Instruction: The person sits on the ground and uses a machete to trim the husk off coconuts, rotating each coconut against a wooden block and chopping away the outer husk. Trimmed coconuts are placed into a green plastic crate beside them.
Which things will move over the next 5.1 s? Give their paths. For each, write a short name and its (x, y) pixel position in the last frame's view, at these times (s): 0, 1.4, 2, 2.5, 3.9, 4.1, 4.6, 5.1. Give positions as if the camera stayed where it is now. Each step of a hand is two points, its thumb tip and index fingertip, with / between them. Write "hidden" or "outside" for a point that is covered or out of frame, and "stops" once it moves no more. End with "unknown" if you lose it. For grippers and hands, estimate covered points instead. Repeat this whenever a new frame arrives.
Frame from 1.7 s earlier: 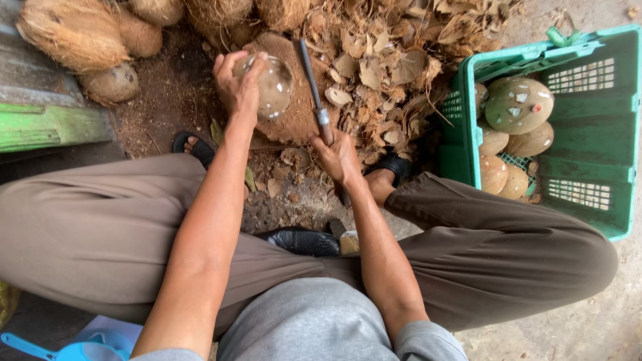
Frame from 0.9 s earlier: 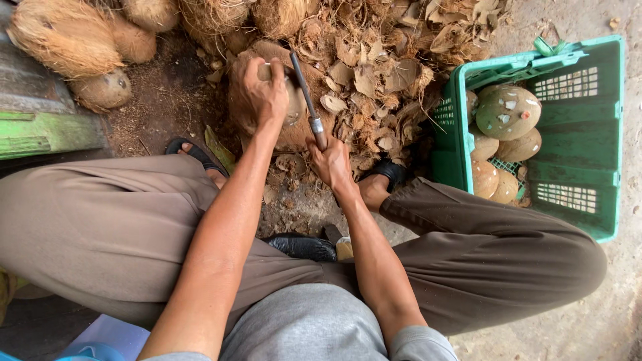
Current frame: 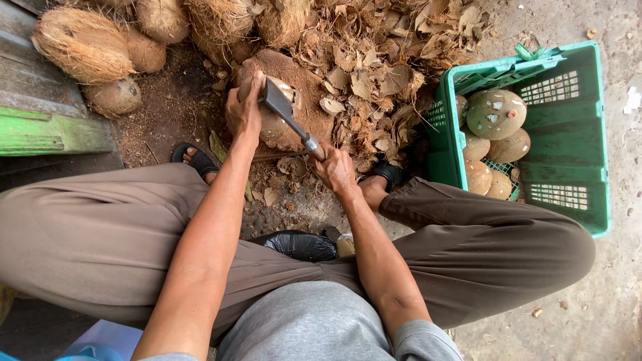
machete with wooden handle: (305, 138) (305, 130) (335, 118) (312, 101) (407, 72) (330, 119) (311, 129) (328, 124)
smooth coconut with white patches: (267, 106) (274, 99) (273, 95) (256, 102) (254, 107) (261, 105) (266, 99) (277, 95)
left hand: (254, 77)/(250, 92) (261, 66)/(259, 70) (261, 60)/(261, 71) (252, 82)/(244, 78) (243, 89)/(238, 79) (252, 79)/(246, 75) (263, 66)/(264, 79) (271, 64)/(261, 71)
right hand: (315, 151)/(320, 158) (307, 146)/(313, 157) (325, 133)/(335, 151) (296, 112)/(313, 123) (388, 88)/(391, 110) (320, 138)/(326, 153) (308, 144)/(312, 153) (315, 136)/(323, 152)

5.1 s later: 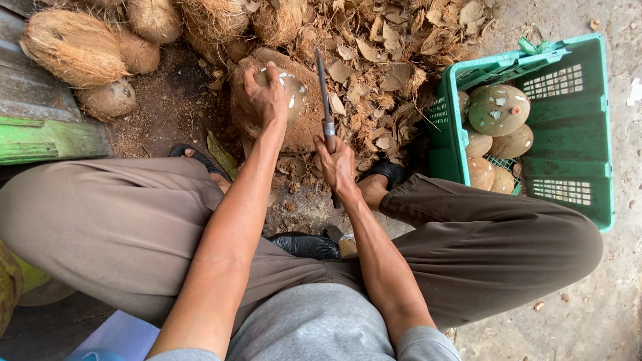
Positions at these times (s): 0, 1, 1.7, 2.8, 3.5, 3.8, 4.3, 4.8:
machete with wooden handle: (328, 124) (325, 126) (322, 127) (285, 140) (294, 138) (317, 126) stops
smooth coconut with white patches: (276, 96) (277, 99) (279, 102) (255, 102) (265, 101) (264, 101) (254, 103) (276, 65)
left hand: (269, 64)/(259, 71) (277, 68)/(271, 66) (276, 69)/(270, 69) (228, 70)/(239, 85) (244, 75)/(244, 91) (250, 76)/(242, 89) (259, 79)/(240, 83) (307, 43)/(276, 34)
right hand: (316, 138)/(324, 154) (315, 140)/(323, 157) (314, 139)/(323, 156) (292, 156)/(304, 155) (303, 153)/(308, 155) (316, 141)/(321, 156) (320, 148)/(322, 147) (319, 149)/(323, 150)

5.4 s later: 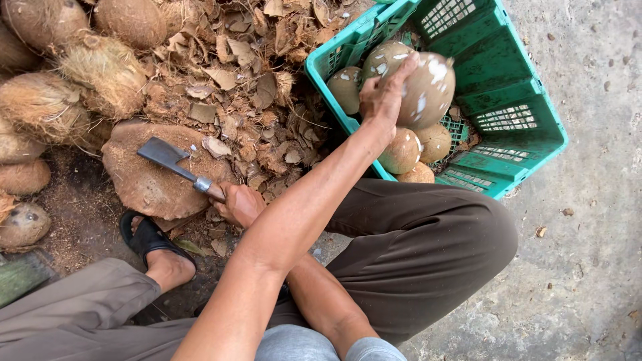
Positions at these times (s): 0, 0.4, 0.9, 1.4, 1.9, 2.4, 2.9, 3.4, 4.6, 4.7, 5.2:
machete with wooden handle: (198, 182) (196, 183) (187, 186) (151, 217) (146, 234) (147, 233) (149, 229) (148, 202) (149, 197) (144, 199) (206, 159)
smooth coconut with white patches: (420, 90) (425, 34) stops
small brown coconut with short fibres: (22, 226) (22, 226) (22, 226) (22, 226) (22, 226) (22, 226) (22, 226) (22, 226) (84, 228) (87, 225) (47, 191)
left hand: (413, 63)/(387, 76) (399, 169)/(419, 160) (193, 287)/(202, 266) (81, 356)/(89, 339) (83, 340)/(88, 332) (98, 328)/(100, 328) outside (38, 237)/(11, 247) (63, 211)/(71, 234) (62, 211)/(69, 231) outside/(30, 188)
right hand: (217, 202)/(219, 195) (213, 202)/(219, 196) (189, 207)/(210, 210) (159, 238)/(182, 233) (165, 253)/(177, 233) (164, 254)/(179, 231) (167, 247)/(180, 232) (150, 225)/(176, 216) (152, 218)/(170, 209) (147, 220)/(163, 203) (200, 185)/(211, 180)

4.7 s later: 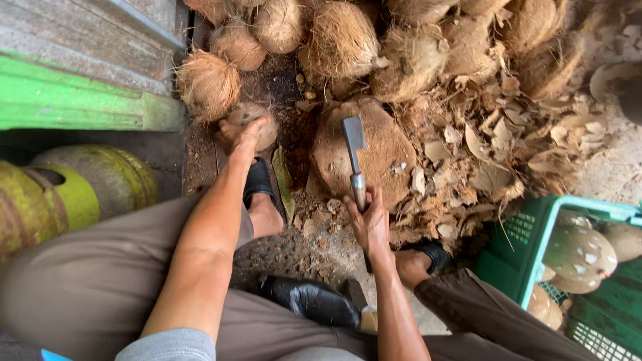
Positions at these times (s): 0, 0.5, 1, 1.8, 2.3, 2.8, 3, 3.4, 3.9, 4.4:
machete with wooden handle: (357, 178) (456, 212) (438, 216) (476, 235) (388, 212) (449, 230) (398, 219) (418, 228) (397, 213) (416, 211)
small brown coconut with short fibres: (250, 127) (326, 126) (366, 177) (355, 156) (349, 160) (354, 158) stops
left hand: (266, 113)/(240, 123) (297, 131)/(323, 110) (401, 200)/(376, 157) (372, 188)/(363, 129) (371, 147)/(340, 131) (363, 128)/(350, 133) (362, 127)/(351, 134) (363, 128)/(351, 138) (366, 131)/(355, 139) (365, 134)/(356, 145)
right hand: (348, 197)/(363, 192) (431, 223)/(434, 223) (416, 230)/(418, 225) (447, 254)/(444, 252) (375, 229)/(378, 230) (420, 248)/(419, 251) (377, 229)/(382, 246) (392, 231)/(388, 237) (377, 223)/(378, 242) (387, 221)/(389, 240)

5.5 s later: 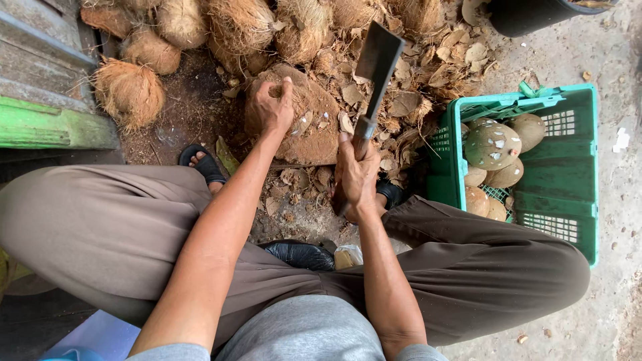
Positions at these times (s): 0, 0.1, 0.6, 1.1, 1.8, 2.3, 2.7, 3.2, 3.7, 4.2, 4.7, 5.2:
machete with wooden handle: (366, 124) (350, 139) (326, 144) (345, 134) (321, 145) (333, 137) (333, 142) (324, 143) (320, 145) (321, 144) (334, 144) (326, 141)
right hand: (341, 144)/(343, 158) (329, 146)/(332, 162) (311, 154)/(321, 171) (325, 150)/(331, 162) (309, 156)/(317, 166) (315, 147)/(316, 155) (317, 152)/(316, 159) (309, 156)/(314, 172) (313, 157)/(320, 160) (312, 155)/(321, 165) (317, 153)/(318, 162) (312, 152)/(320, 170)

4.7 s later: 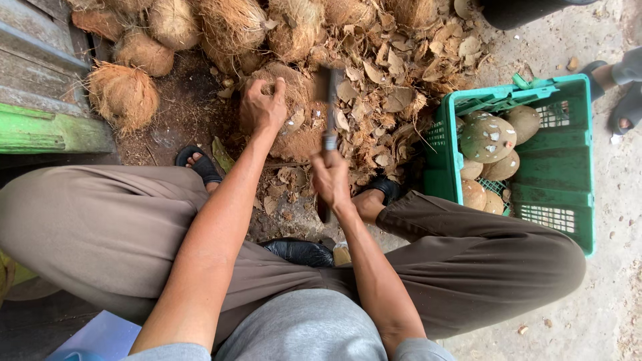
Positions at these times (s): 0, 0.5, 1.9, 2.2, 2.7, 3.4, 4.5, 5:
machete with wooden handle: (329, 141) (321, 139) (326, 136) (327, 141) (309, 146) (318, 139) (324, 139) (325, 137)
left hand: (280, 80)/(268, 87) (285, 78)/(273, 85) (263, 86)/(260, 93) (257, 86)/(255, 93) (261, 84)/(255, 93) (264, 85)/(260, 95) (256, 85)/(255, 95) (264, 76)/(265, 91)
right hand: (313, 151)/(314, 159) (307, 150)/(316, 167) (316, 149)/(318, 158) (311, 150)/(312, 159) (298, 158)/(312, 173) (311, 153)/(316, 167) (313, 156)/(322, 159) (312, 149)/(318, 163)

